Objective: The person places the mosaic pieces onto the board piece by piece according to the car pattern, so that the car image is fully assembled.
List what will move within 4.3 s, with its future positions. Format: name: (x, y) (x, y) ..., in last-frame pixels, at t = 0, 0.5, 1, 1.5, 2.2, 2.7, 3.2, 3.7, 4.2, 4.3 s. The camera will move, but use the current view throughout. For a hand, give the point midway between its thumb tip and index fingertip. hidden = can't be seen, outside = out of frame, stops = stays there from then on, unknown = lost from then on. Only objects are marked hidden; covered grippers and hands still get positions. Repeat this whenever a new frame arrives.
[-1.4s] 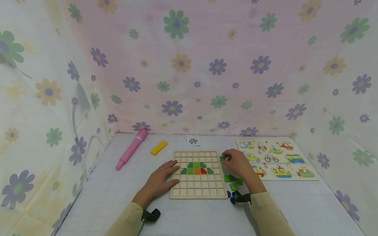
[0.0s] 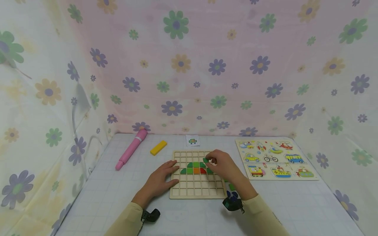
dark green quarter-circle tile: (206, 161) (198, 166) (189, 171) (184, 176) stops
right hand: (209, 164) (200, 168) (193, 174) (186, 179) (186, 179) (187, 179) (190, 177) (198, 170) (213, 168) (216, 168)

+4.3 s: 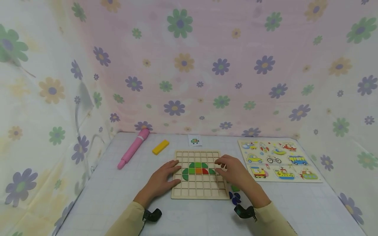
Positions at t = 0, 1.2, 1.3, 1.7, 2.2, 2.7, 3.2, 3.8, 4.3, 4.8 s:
light green square tile: hidden (229, 179) (229, 178) (228, 176) (225, 173) (220, 172) (212, 170) (200, 172) (194, 175) (192, 176)
right hand: (218, 169) (232, 181) (231, 180) (231, 178) (228, 175) (223, 174) (215, 173) (202, 175) (195, 179) (194, 179)

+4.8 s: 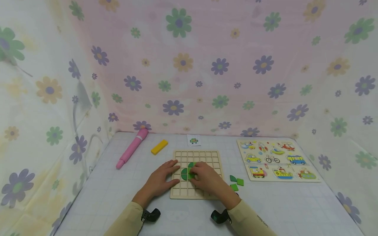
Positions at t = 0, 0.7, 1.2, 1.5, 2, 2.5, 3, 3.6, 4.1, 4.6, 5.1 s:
light green square tile: (240, 182) (240, 182) (240, 182) (240, 182) (240, 182) (240, 182) (240, 182) (241, 181) (241, 180) (237, 177) (226, 173)
right hand: (193, 179) (194, 178) (200, 171) (207, 170) (223, 168) (234, 171) (241, 180) (241, 183) (242, 184) (239, 179) (229, 175)

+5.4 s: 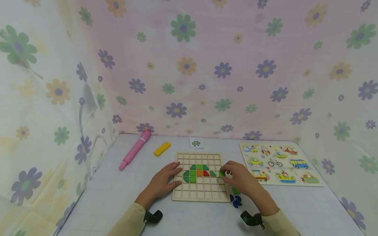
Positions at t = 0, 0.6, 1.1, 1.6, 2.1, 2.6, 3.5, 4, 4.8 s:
light green square tile: (221, 174) (210, 174) (204, 174) (201, 177) stops
right hand: (224, 177) (211, 176) (205, 179) (202, 180) (201, 180) (203, 180) (206, 179) (224, 176) (240, 186)

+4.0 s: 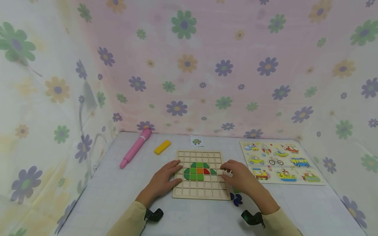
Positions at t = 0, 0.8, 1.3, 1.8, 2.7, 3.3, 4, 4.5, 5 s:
light green square tile: (237, 190) (237, 190) (237, 189) (236, 188) (228, 179) (220, 175) (214, 174) (209, 175) (207, 176)
right hand: (225, 175) (241, 185) (241, 191) (240, 190) (232, 181) (224, 178) (218, 176) (214, 178) (212, 179)

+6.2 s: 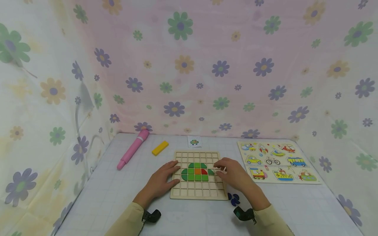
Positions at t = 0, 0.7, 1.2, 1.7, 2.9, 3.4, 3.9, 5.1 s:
dark green quarter-circle tile: (234, 180) (234, 180) (232, 181) (231, 178) (222, 172) (214, 174) (212, 176) (211, 177)
right hand: (219, 172) (234, 177) (236, 182) (233, 181) (224, 175) (216, 178) stops

